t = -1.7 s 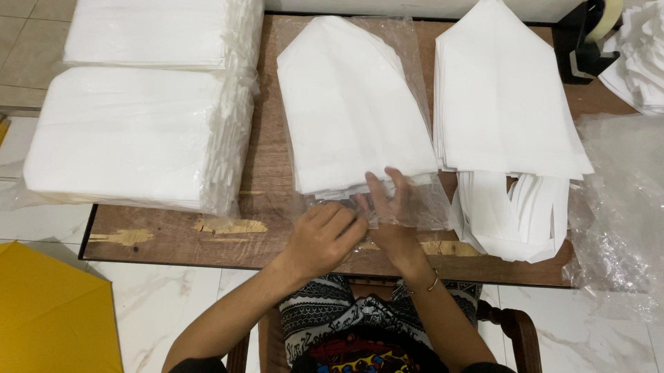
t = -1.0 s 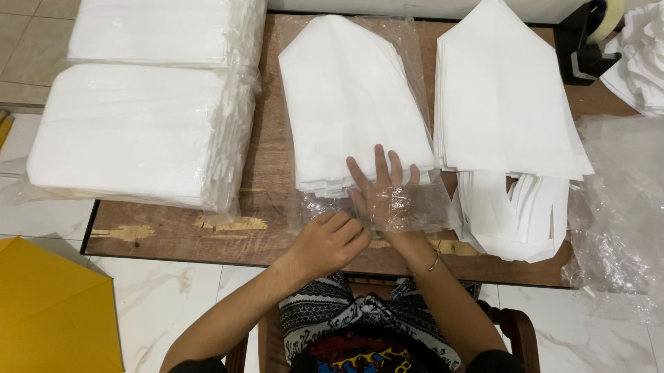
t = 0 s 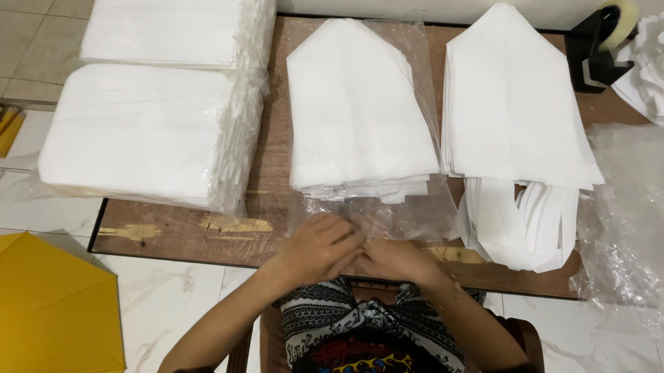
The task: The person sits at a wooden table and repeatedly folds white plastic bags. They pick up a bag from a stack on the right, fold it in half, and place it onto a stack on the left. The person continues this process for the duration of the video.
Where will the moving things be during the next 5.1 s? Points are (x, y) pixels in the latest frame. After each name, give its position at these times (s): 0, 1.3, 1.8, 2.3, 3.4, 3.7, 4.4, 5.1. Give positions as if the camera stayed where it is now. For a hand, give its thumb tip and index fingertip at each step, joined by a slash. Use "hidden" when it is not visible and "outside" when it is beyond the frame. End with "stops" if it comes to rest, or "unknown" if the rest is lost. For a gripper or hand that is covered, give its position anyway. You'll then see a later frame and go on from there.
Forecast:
left hand: (362, 248)/(358, 237) (301, 69)/(303, 66) (300, 143)/(302, 136) (370, 259)/(365, 226) (366, 237)/(366, 233) (364, 239)/(363, 232) (485, 256)/(492, 218) (492, 140)/(476, 117)
right hand: (346, 258)/(342, 235) (442, 62)/(429, 67) (441, 122)/(426, 118) (394, 292)/(390, 291) (349, 214)/(353, 196) (350, 210)/(353, 199) (518, 199)/(521, 179) (576, 160)/(596, 145)

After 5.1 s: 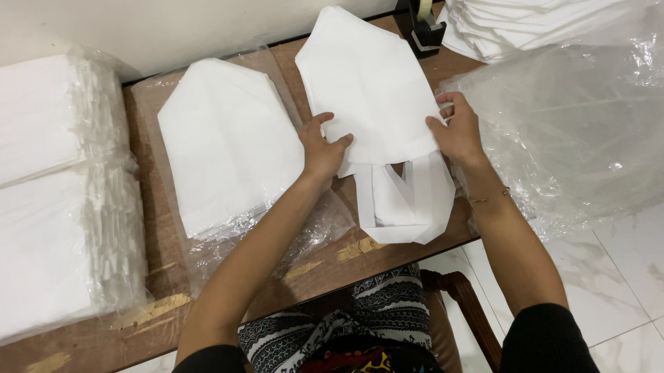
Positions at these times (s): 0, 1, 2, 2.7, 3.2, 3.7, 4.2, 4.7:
clear plastic packing sleeve: (237, 171) (237, 171) (237, 171) (237, 171) (237, 171) (232, 176) (238, 165) (234, 158)
bunch of white tote bags: (369, 91) (377, 93) (385, 99) (405, 98) (415, 141) (411, 197) (365, 302) (372, 278)
left hand: (349, 134)/(332, 117) (348, 143)/(328, 128) (362, 148)/(344, 104) (401, 141)/(401, 141) (394, 232)/(409, 206) (272, 267)/(266, 235) (262, 183)/(255, 180) (254, 219)/(252, 209)
right hand: (431, 120)/(440, 103) (454, 109)/(462, 101) (440, 142)/(447, 121) (447, 154)/(482, 148) (431, 176)/(434, 174) (466, 261)/(456, 247) (443, 332)/(442, 334) (430, 334)/(429, 342)

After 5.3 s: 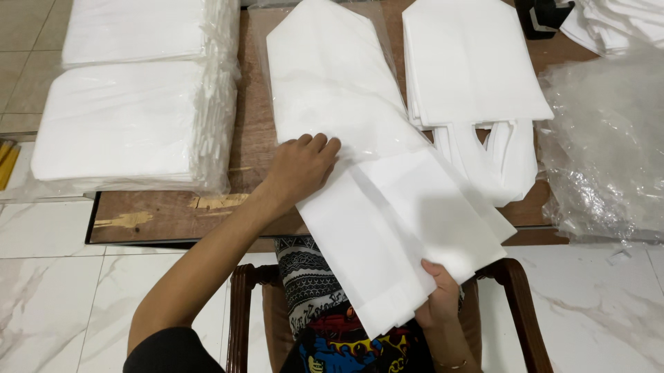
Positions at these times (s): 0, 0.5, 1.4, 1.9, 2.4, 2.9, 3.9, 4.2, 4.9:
bunch of white tote bags: (392, 207) (353, 141) (331, 69) stops
left hand: (327, 156)/(328, 151) (331, 164)/(329, 169) (324, 175)/(321, 173) (340, 180)/(339, 177) (339, 178)/(336, 181) (336, 182)/(334, 183) (336, 195)/(337, 189) (407, 174)/(416, 154) (454, 112)/(438, 98)
right hand: (423, 261)/(407, 256) (372, 185)/(367, 173) (345, 113)/(340, 116) (356, 124)/(347, 138) (370, 123)/(359, 138) (329, 153)/(331, 149) (350, 207)/(343, 192) (485, 128)/(484, 114) (545, 88)/(554, 83)

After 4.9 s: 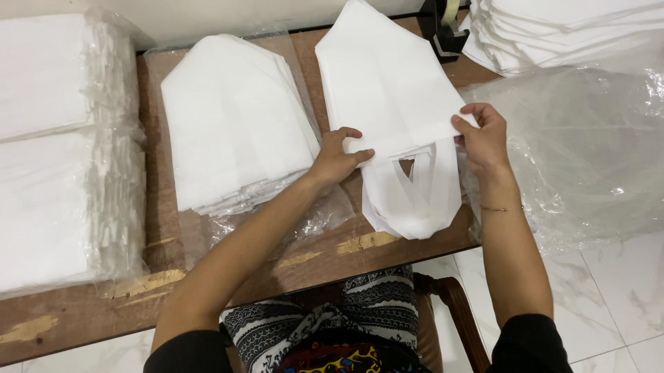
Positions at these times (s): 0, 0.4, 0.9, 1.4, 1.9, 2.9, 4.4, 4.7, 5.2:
bunch of white tote bags: (386, 88) (399, 91) (411, 87) (411, 136) (407, 168) (343, 266) (246, 160) (227, 130) (219, 124)
left hand: (374, 153)/(359, 136) (382, 158)/(386, 126) (380, 125)/(386, 124) (391, 206)/(405, 195) (266, 254)/(272, 219) (260, 210)/(269, 209) (269, 219)/(273, 214) (264, 229)/(269, 221) (262, 251)/(261, 225)
right hand: (453, 118)/(461, 113) (472, 105)/(477, 101) (464, 161)/(483, 146) (416, 180)/(423, 177) (441, 233)/(429, 216) (397, 327)/(394, 297) (261, 205)/(255, 190) (241, 151)/(226, 148) (289, 250)/(274, 232)

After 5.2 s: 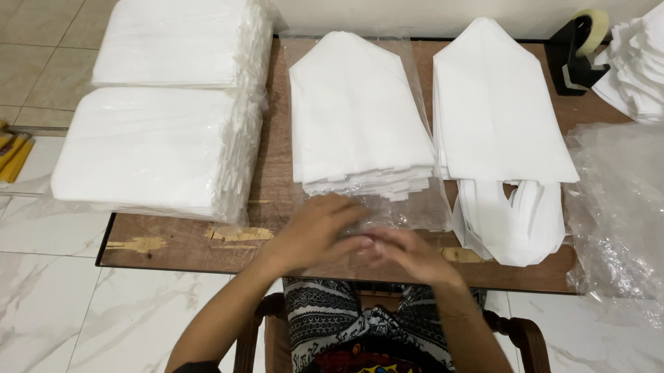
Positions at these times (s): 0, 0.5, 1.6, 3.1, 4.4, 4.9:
bunch of white tote bags: (498, 109) (498, 109) (498, 109) (498, 109) (504, 112) (514, 111)
left hand: (364, 233)/(365, 210) (292, 93)/(291, 95) (289, 118)/(289, 108) (380, 228)/(380, 223) (485, 161)/(461, 147) (490, 157)/(473, 141)
right hand: (381, 241)/(368, 221) (418, 81)/(415, 85) (456, 103)/(442, 102) (352, 185)/(349, 182) (546, 166)/(571, 156) (571, 154)/(582, 143)

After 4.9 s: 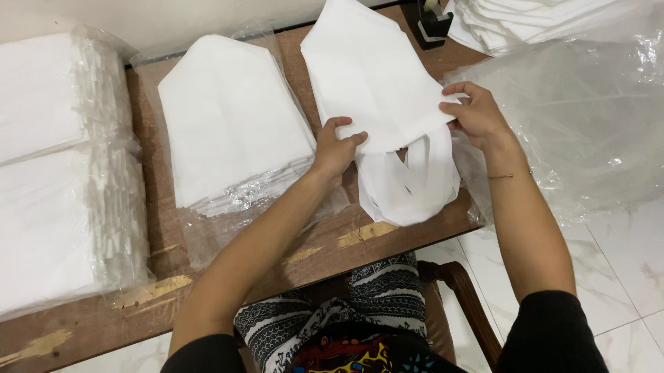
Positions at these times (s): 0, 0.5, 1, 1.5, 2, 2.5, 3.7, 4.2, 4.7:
clear plastic packing sleeve: (239, 145) (239, 145) (239, 145) (239, 145) (239, 145) (232, 143) (242, 139) (241, 144) (234, 159)
bunch of white tote bags: (376, 81) (403, 78) (393, 77) (400, 117) (436, 140) (400, 261) (327, 272) (320, 250) (275, 211)
left hand: (364, 133)/(349, 120) (373, 123)/(349, 84) (371, 111)/(352, 99) (395, 174)/(382, 149) (291, 247)/(306, 221) (259, 163)/(248, 170) (290, 168)/(303, 169) (210, 222)/(219, 214) (236, 232)/(235, 234)
right hand: (439, 106)/(446, 92) (451, 109)/(465, 63) (457, 107)/(482, 100) (429, 131)/(424, 124) (462, 199)/(456, 181) (470, 334)/(463, 295) (368, 324)/(365, 293) (367, 305)/(350, 291) (303, 258)/(297, 235)

